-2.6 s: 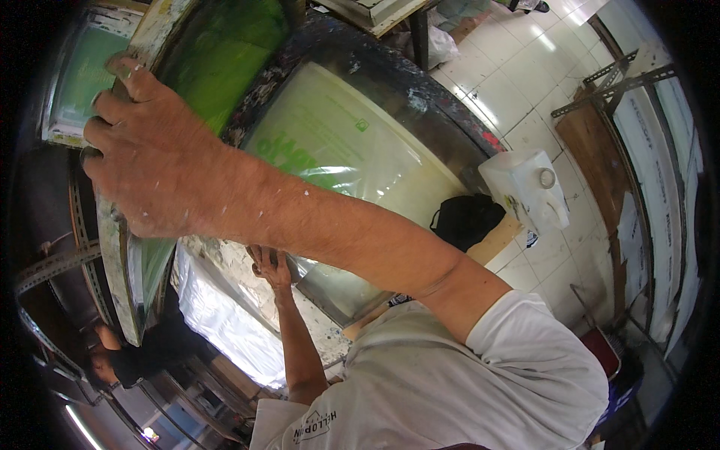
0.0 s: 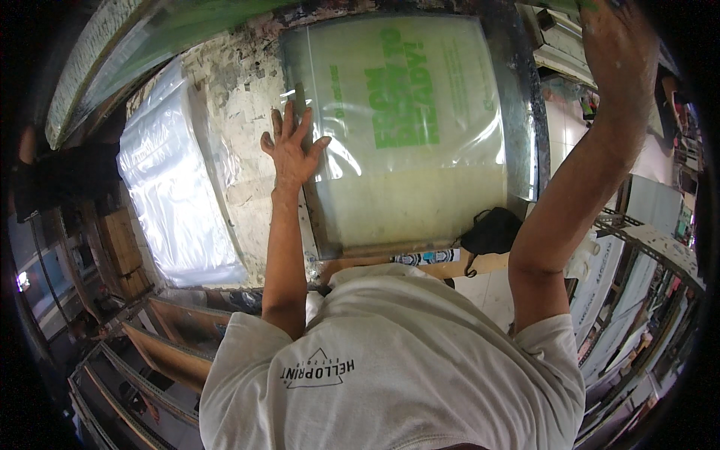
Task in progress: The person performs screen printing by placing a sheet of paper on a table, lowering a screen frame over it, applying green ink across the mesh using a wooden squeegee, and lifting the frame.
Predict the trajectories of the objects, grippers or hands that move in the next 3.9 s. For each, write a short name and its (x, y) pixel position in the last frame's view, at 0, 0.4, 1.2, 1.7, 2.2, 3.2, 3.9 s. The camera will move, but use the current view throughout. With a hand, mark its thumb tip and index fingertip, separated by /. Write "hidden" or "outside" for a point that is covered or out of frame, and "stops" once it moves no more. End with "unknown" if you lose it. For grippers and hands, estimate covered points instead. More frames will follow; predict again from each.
wooden screen printing frame with green mesh: hidden hidden outside outside outside outside (340, 53)
black and white patterned rag: (534, 273) (534, 273) (534, 273) (534, 273) (534, 273) (549, 273) (486, 250)
left hand: (328, 139)/(309, 112) (327, 139)/(306, 109) (283, 140)/(260, 122) (86, 131)/(100, 107) (120, 108)/(132, 110) (163, 108)/(138, 137) (192, 128)/(142, 148)

